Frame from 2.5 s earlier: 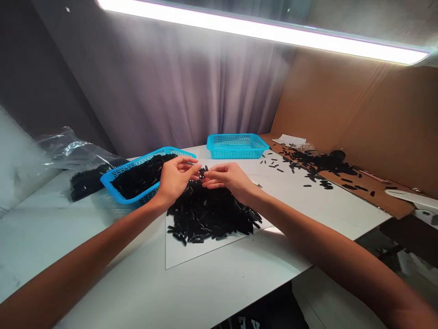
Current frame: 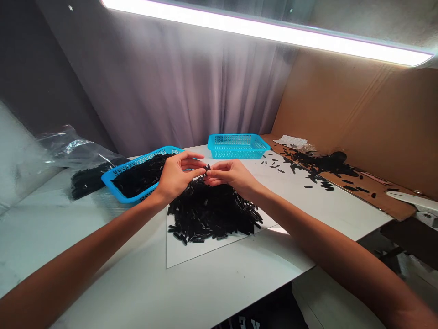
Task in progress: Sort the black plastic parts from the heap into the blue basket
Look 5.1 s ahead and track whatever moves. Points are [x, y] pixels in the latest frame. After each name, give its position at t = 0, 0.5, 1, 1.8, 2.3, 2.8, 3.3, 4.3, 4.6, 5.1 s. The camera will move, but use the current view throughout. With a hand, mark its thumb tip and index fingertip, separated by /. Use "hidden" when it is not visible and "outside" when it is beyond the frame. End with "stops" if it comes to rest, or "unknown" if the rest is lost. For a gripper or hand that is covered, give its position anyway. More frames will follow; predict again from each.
small black plastic part: [208, 168] [208, 167] [208, 167] [208, 167] [208, 169] [208, 171] [210, 175] [206, 172] [207, 174] [207, 177]
left hand: [208, 171]/[204, 159] [210, 172]/[206, 160] [208, 172]/[206, 160] [209, 171]/[206, 160] [208, 172]/[206, 159] [209, 174]/[208, 161] [213, 177]/[211, 166] [210, 170]/[201, 162] [214, 172]/[203, 165] [212, 174]/[210, 173]
right hand: [203, 173]/[206, 175] [204, 173]/[205, 176] [206, 173]/[206, 176] [205, 174]/[206, 177] [205, 176]/[206, 180] [205, 179]/[208, 182] [207, 184]/[208, 187] [202, 178]/[203, 181] [200, 179]/[202, 184] [202, 183]/[206, 188]

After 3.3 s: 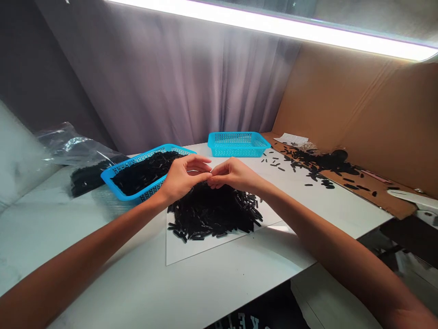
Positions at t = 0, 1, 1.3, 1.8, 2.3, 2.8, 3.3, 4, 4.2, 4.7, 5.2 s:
small black plastic part: [210, 173] [206, 170] [207, 172] [207, 175] [209, 176] [208, 169] [209, 163] stops
left hand: [213, 175]/[211, 164] [211, 168]/[201, 160] [214, 169]/[203, 163] [212, 172]/[210, 171] [211, 175]/[211, 176] [211, 167]/[208, 166] [211, 165]/[209, 159] stops
right hand: [207, 182]/[208, 185] [202, 176]/[203, 178] [200, 177]/[202, 181] [202, 181]/[206, 186] [203, 184]/[207, 188] [203, 176]/[205, 178] [208, 160]/[206, 170] [208, 161]/[207, 170] [208, 160]/[206, 170] [207, 167]/[206, 171] [207, 167]/[206, 170]

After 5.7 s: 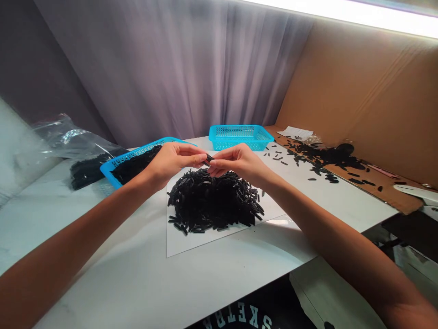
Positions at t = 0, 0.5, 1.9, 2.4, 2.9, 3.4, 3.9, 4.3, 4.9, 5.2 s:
small black plastic part: [209, 158] [209, 158] [217, 158] [219, 161] [219, 152] [217, 147] [216, 150] [203, 144] hidden hidden
left hand: [210, 157]/[209, 155] [211, 155]/[209, 156] [214, 172]/[216, 173] [213, 174]/[218, 175] [204, 157]/[205, 154] [215, 148]/[208, 145] [219, 155]/[212, 156] [199, 143]/[194, 145] [197, 141]/[189, 139] [216, 148]/[204, 147]
right hand: [208, 164]/[208, 169] [211, 163]/[211, 164] [219, 153]/[218, 157] [219, 157]/[221, 160] [223, 148]/[226, 150] [222, 144]/[225, 147] [220, 146]/[223, 151] [217, 146]/[217, 149] [205, 161]/[203, 159] [207, 158]/[207, 160]

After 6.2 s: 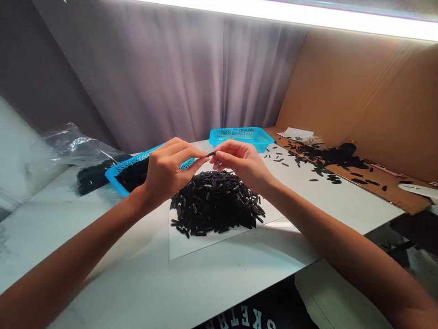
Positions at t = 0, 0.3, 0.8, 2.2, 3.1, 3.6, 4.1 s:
left hand: [207, 157]/[206, 159] [207, 158]/[207, 161] [212, 158]/[213, 163] [189, 192]/[180, 173] [199, 184]/[194, 171] [198, 184]/[196, 170] [206, 192]/[203, 167]
right hand: [216, 153]/[215, 156] [216, 154]/[217, 158] [217, 153]/[219, 159] [231, 168]/[221, 167] [215, 169]/[207, 167] [230, 155]/[220, 158] [219, 166]/[211, 165]

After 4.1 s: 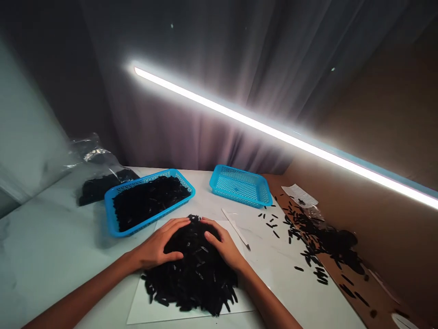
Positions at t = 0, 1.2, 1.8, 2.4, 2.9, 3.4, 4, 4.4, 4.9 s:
handful of black plastic parts: hidden [198, 226] [206, 234] [205, 235] stops
left hand: [185, 257]/[192, 221] [186, 244]/[186, 213] [197, 221]/[199, 214] [195, 223]/[196, 214] [194, 223]/[196, 215] [195, 223]/[195, 218] [195, 225]/[195, 222] [176, 193]/[177, 190] [192, 228]/[195, 230]
right hand: [205, 233]/[200, 221] [194, 226]/[198, 220] [207, 216]/[200, 217] [199, 225]/[199, 226] [199, 227]/[199, 226] [201, 223]/[198, 228] [202, 224]/[199, 228] [204, 219]/[197, 219] [200, 223]/[195, 219]

